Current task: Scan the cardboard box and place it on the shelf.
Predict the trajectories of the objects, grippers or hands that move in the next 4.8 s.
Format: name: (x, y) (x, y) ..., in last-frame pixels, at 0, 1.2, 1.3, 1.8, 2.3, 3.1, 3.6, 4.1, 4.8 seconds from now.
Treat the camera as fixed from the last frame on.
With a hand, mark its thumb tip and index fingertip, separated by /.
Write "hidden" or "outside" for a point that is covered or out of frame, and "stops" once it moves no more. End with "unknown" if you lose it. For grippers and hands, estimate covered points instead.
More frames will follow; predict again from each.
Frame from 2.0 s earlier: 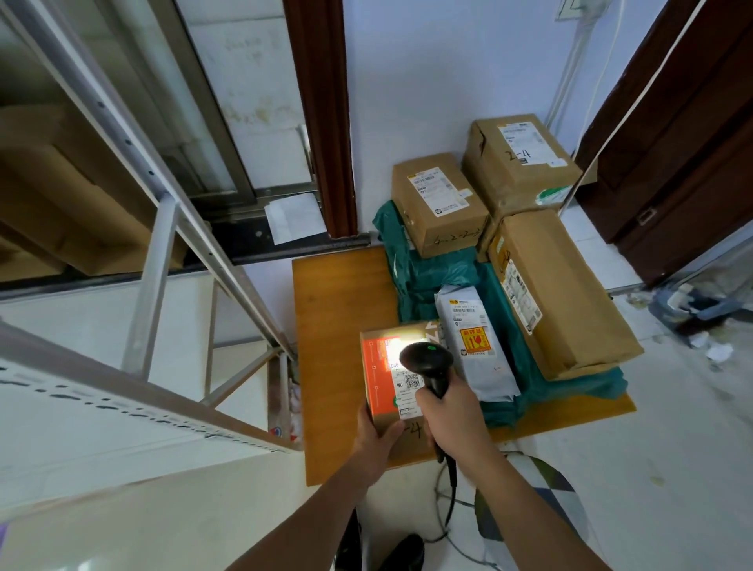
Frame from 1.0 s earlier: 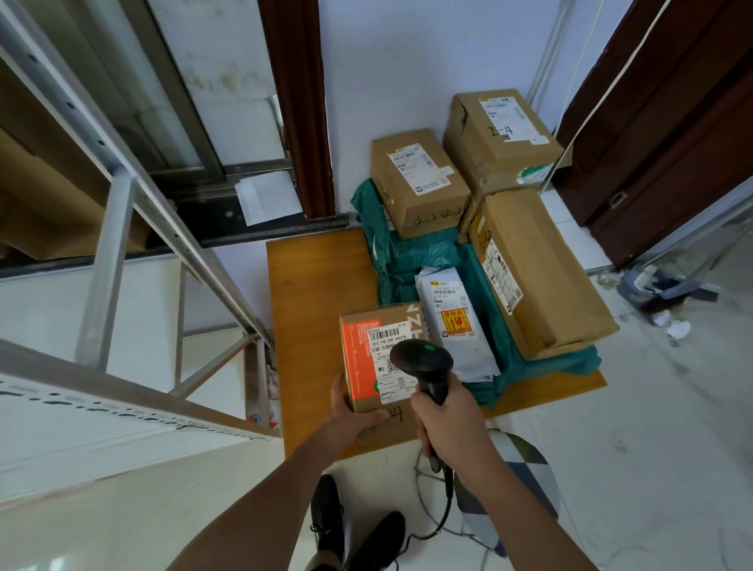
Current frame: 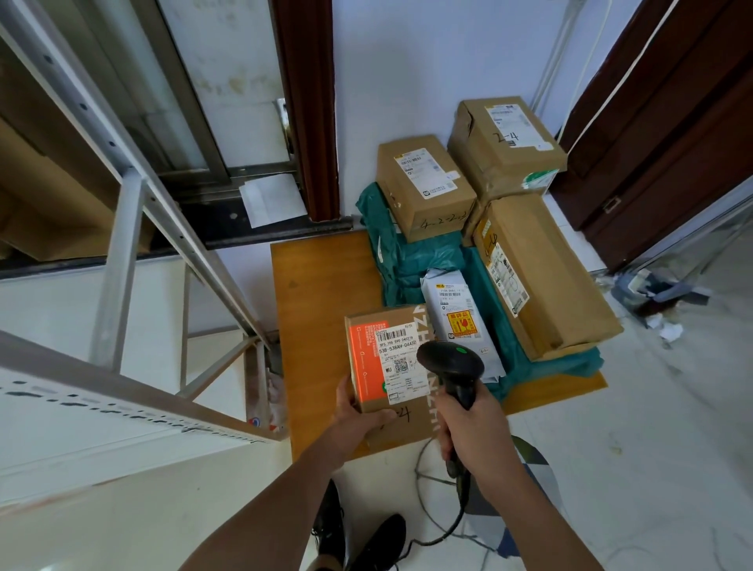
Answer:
black handheld barcode scanner: (455, 371) (535, 569) outside hidden hidden hidden hidden hidden hidden
cardboard box with orange patch: (392, 370) (335, 482) outside hidden hidden hidden hidden hidden hidden
left hand: (398, 417)/(353, 376) (346, 469)/(305, 403) (320, 559)/(261, 455) unknown
right hand: (436, 400)/(437, 402) outside outside unknown

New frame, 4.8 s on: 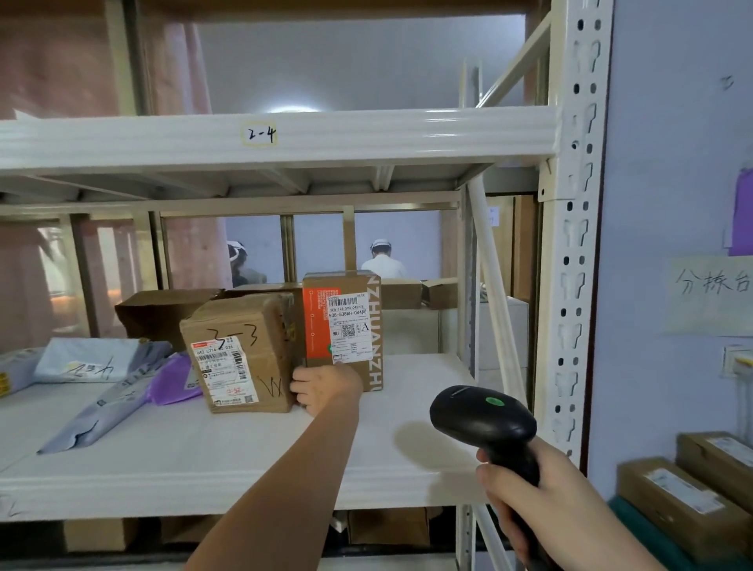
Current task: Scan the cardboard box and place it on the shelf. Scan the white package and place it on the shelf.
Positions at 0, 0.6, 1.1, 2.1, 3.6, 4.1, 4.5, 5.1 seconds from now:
black handheld barcode scanner: (494, 431) (481, 438) (548, 496) hidden outside outside outside outside
cardboard box with orange patch: (342, 331) (337, 330) (371, 347) stops
left hand: (340, 370)/(311, 377) (338, 370)/(333, 372) (437, 386)/(429, 390) outside outside outside outside outside
right hand: (474, 472)/(473, 462) (465, 479)/(462, 472) (522, 542)/(529, 548) unknown

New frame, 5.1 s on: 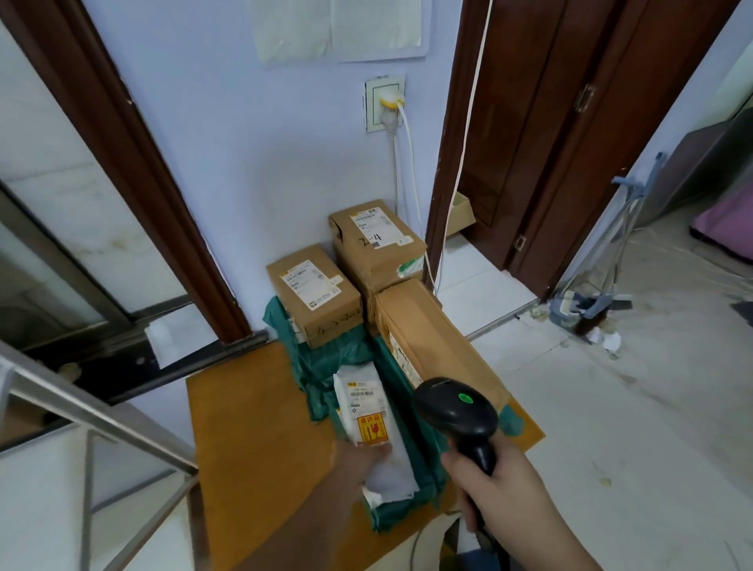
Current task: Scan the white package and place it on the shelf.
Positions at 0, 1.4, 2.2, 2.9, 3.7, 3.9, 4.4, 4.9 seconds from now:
black handheld barcode scanner: (464, 419) (418, 448) outside hidden hidden hidden hidden hidden
white package with yellow sticker: (373, 430) (359, 414) outside hidden hidden hidden hidden outside
left hand: (393, 446)/(369, 447) (390, 447)/(363, 424) outside unknown
right hand: (441, 458)/(450, 456) (399, 488)/(407, 504) outside unknown

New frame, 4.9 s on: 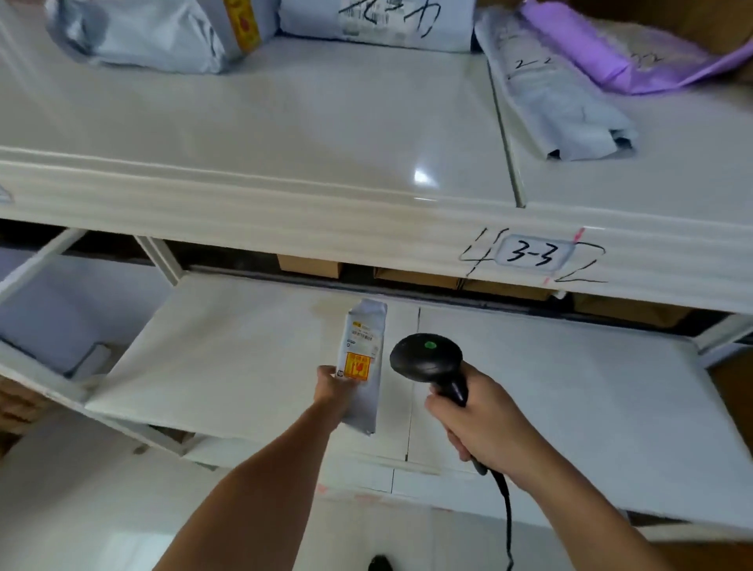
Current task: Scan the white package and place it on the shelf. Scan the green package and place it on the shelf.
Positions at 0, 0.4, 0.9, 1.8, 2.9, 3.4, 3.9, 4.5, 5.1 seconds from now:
black handheld barcode scanner: (434, 366) (445, 367) (475, 414) hidden hidden outside outside outside outside
white package with yellow sticker: (360, 364) (372, 344) (369, 324) hidden hidden hidden hidden hidden hidden
left hand: (367, 382)/(342, 376) (367, 351)/(364, 355) (406, 363)/(397, 337) outside outside outside outside outside outside
right hand: (433, 401)/(436, 400) (438, 395)/(440, 394) (458, 453)/(461, 453) unknown

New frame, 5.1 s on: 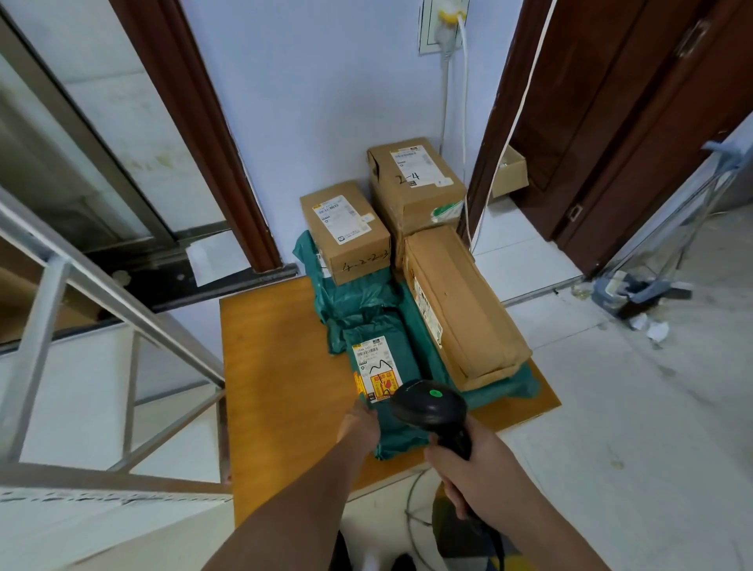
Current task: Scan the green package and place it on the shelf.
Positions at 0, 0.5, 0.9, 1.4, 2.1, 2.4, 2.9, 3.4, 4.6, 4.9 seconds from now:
black handheld barcode scanner: (437, 413) (436, 411) (445, 394) (418, 374) (381, 458) outside outside hidden outside outside
green package with yellow sticker: (384, 377) (386, 374) (389, 372) (377, 351) (353, 398) (269, 496) outside hidden outside outside
left hand: (368, 411)/(367, 409) (394, 418)/(365, 416) (407, 430)/(388, 413) (400, 426)/(377, 388) (380, 455)/(362, 420) (312, 529)/(304, 492) outside outside outside outside
right hand: (427, 451)/(431, 446) (427, 449)/(431, 444) (430, 431)/(433, 427) (400, 415)/(409, 422) (371, 508)/(375, 513) outside outside unknown

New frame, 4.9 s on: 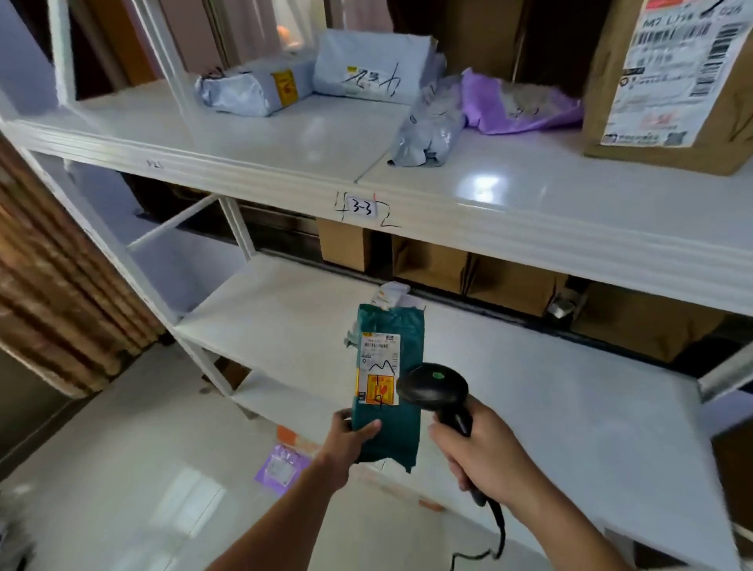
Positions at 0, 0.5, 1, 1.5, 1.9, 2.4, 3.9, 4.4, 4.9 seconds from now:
black handheld barcode scanner: (440, 396) (484, 341) (471, 332) (490, 341) (652, 441) outside hidden outside outside
green package with yellow sticker: (388, 383) (418, 322) (410, 316) (407, 310) (432, 291) hidden hidden hidden hidden
left hand: (382, 429)/(365, 421) (400, 356)/(392, 358) (394, 339)/(387, 348) (418, 346)/(408, 354) (565, 404)/(563, 385) outside outside unknown
right hand: (436, 428)/(440, 428) (475, 364)/(479, 365) (461, 351)/(463, 350) (472, 361)/(475, 362) (609, 451)/(617, 444) outside unknown

